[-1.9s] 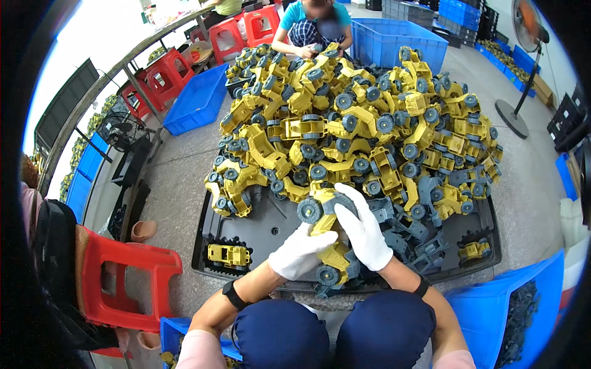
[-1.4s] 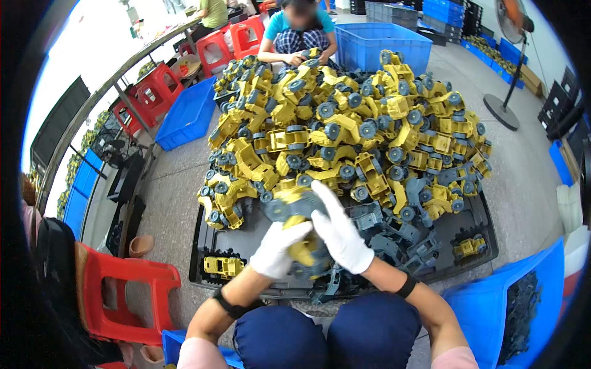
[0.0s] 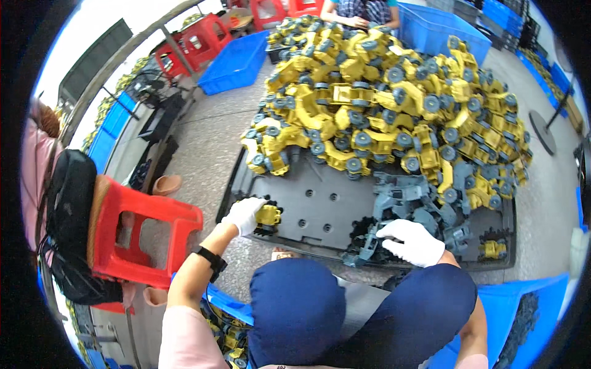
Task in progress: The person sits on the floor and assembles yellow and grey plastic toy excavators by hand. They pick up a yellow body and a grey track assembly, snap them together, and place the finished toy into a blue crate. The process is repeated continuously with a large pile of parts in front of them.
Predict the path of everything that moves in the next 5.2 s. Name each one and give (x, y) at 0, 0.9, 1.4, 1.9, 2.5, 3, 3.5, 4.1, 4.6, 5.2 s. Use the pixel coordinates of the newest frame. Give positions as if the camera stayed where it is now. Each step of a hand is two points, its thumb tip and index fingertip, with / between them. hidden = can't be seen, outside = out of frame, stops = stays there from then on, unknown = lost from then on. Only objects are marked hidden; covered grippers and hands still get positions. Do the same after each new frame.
yellow toy truck body: (263, 215) (324, 208) (360, 198) (367, 198) (369, 205) (374, 201) (242, 207) hidden hidden hidden
grey plastic toy part: hidden (384, 201) (394, 208) (392, 213) (389, 219) (389, 192) (255, 205) hidden hidden hidden
yellow toy truck body: hidden (262, 217) (262, 217) (262, 217) (262, 217) (262, 217) (262, 217) (262, 217) (262, 217) (248, 206)
left hand: (257, 218)/(263, 204) (330, 213)/(340, 182) (374, 221)/(365, 174) (375, 214)/(365, 173) (377, 235)/(385, 191) (383, 216)/(393, 196) (242, 209)/(249, 199) (162, 344)/(156, 345) (243, 232)/(249, 221) (255, 209)/(258, 197)
right hand: (387, 244)/(380, 235) (383, 219)/(384, 208) (389, 226)/(398, 207) (385, 233)/(392, 214) (383, 238)/(388, 216) (390, 206)/(398, 168) (385, 222)/(379, 208) (378, 249)/(368, 246) (382, 244)/(377, 247) (396, 220)/(395, 213)

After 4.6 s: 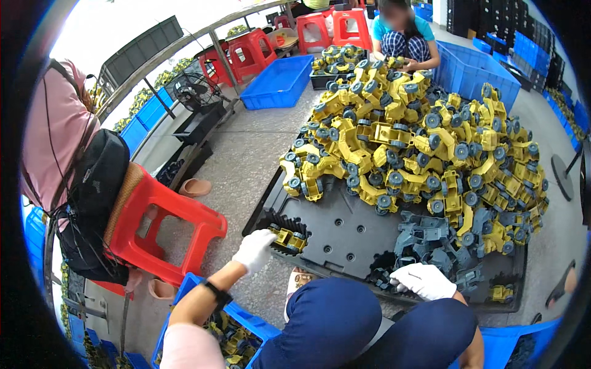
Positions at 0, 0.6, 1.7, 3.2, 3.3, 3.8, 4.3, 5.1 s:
yellow toy truck body: (288, 239) (277, 225) (359, 245) (388, 221) (400, 241) (395, 239) (386, 215) (392, 220)
grey plastic toy part: hidden hidden (402, 231) (415, 240) (422, 250) (436, 205) (418, 230) (420, 241)
left hand: (267, 248)/(274, 239) (284, 229)/(288, 218) (364, 251)/(377, 236) (403, 226)/(400, 195) (408, 246)/(420, 219) (403, 246)/(412, 228) (391, 244)/(397, 199) (392, 244)/(401, 206)
right hand: (399, 276)/(393, 279) (414, 256)/(414, 249) (403, 226)/(407, 224) (424, 215)/(413, 211) (433, 220)/(417, 212) (425, 220)/(440, 200) (411, 243)/(422, 220) (410, 255)/(424, 226)

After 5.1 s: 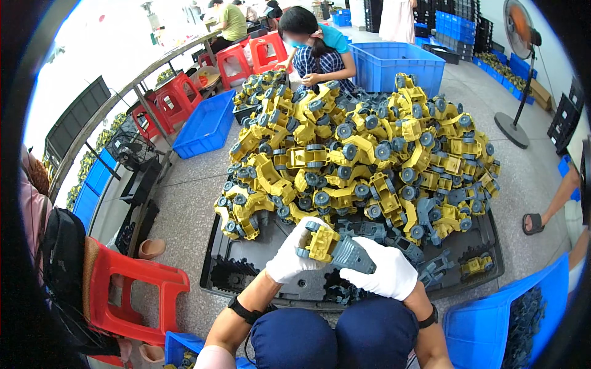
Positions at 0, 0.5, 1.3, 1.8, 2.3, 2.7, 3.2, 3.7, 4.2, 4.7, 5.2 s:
yellow toy truck body: (319, 244) (325, 248) (333, 235) (190, 291) hidden hidden hidden hidden hidden hidden hidden
grey plastic toy part: (352, 256) (351, 259) (347, 224) (199, 295) hidden hidden hidden hidden hidden hidden hidden
yellow toy truck body: (254, 202) (254, 202) (254, 202) (254, 202) (254, 202) (254, 202) (254, 202) (253, 202) (274, 245) (295, 264) (308, 260)
grey plastic toy part: hidden hidden hidden hidden hidden hidden hidden hidden (359, 246) (342, 242) (343, 245)
left hand: (328, 265)/(326, 227) (321, 242)/(334, 238) (342, 270)/(354, 237) (199, 306)/(202, 289) (175, 345)/(167, 336) (169, 367)/(159, 361) (192, 310)/(184, 297) (254, 211)/(241, 193) (275, 246)/(259, 229) (283, 252)/(277, 252) (296, 254)/(281, 250)
right hand: (344, 274)/(353, 241) (344, 279)/(353, 240) (344, 234)/(350, 206) (373, 253)/(374, 240) (394, 245)/(398, 231) (386, 245)/(390, 228) (362, 240)/(363, 240) (368, 235)/(370, 234) (364, 233)/(364, 238) (353, 234)/(343, 228) (343, 234)/(344, 235)

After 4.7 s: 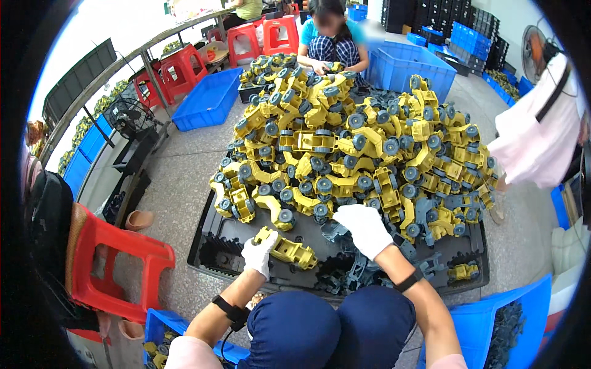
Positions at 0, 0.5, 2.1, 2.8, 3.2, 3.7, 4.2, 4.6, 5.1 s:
yellow toy truck body: (286, 249) (299, 246) (331, 230) (337, 234) (340, 236) (338, 240) (337, 235) (339, 237) (334, 226)
grey plastic toy part: (338, 231) (336, 234) (395, 210) (366, 246) (361, 248) (359, 251) (354, 237) (353, 223) (343, 210)
left hand: (275, 236)/(268, 234) (289, 238)/(272, 233) (334, 257)/(342, 230) (343, 254)/(341, 218) (343, 253)/(343, 223) (342, 257)/(347, 230) (352, 267)/(362, 238) (352, 251)/(362, 227) (339, 219)/(346, 213)
right hand: (350, 224)/(341, 218) (338, 224)/(339, 224) (372, 229)/(385, 196) (353, 261)/(368, 222) (348, 267)/(362, 222) (347, 267)/(358, 223) (346, 248)/(353, 208) (364, 218)/(362, 196) (352, 201)/(345, 189)

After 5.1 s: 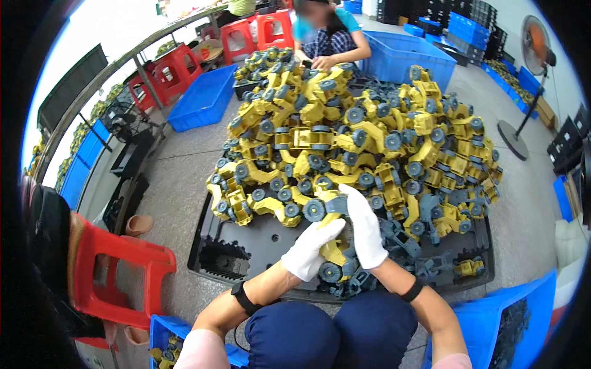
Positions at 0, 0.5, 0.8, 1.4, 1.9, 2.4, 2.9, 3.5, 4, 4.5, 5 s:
yellow toy truck body: (331, 231) (126, 329) outside outside outside hidden hidden hidden hidden hidden hidden
grey plastic toy part: (340, 212) (128, 316) outside hidden hidden hidden hidden hidden hidden hidden hidden
yellow toy truck body: (274, 208) (274, 208) (274, 208) (274, 208) (274, 208) (274, 208) (274, 208) (274, 208) (271, 207) (276, 222) (339, 253)
left hand: (335, 223)/(343, 215) (129, 325)/(127, 315) outside outside outside unknown
right hand: (348, 203)/(342, 189) (347, 280)/(337, 285) (345, 270)/(337, 275) (350, 274)/(341, 276) (357, 275)/(348, 275) (353, 273)/(347, 275) (353, 280)/(342, 281) (363, 302)/(352, 291) (359, 299)/(349, 289) (350, 285)/(344, 269) (342, 260)/(334, 243)

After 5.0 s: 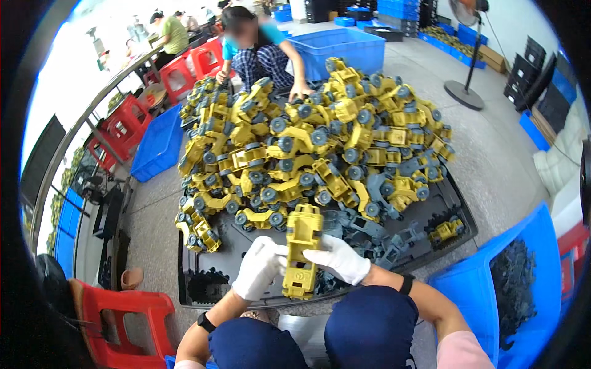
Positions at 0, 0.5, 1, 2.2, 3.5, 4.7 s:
yellow toy truck body: (302, 251) (279, 266) (282, 263) (294, 254) (295, 251) (293, 248)
grey plastic toy part: hidden hidden (367, 219) (328, 233) (320, 252) (299, 230)
left hand: (280, 250)/(291, 248) (267, 248)/(295, 247) (280, 253)/(294, 252) (294, 267)/(301, 232) (311, 272)/(296, 234) (287, 245)/(300, 230)
right hand: (304, 256)/(296, 243) (354, 229)/(360, 222) (367, 232)/(369, 222) (326, 249)/(327, 221) (316, 270)/(318, 233) (301, 223)/(294, 208)

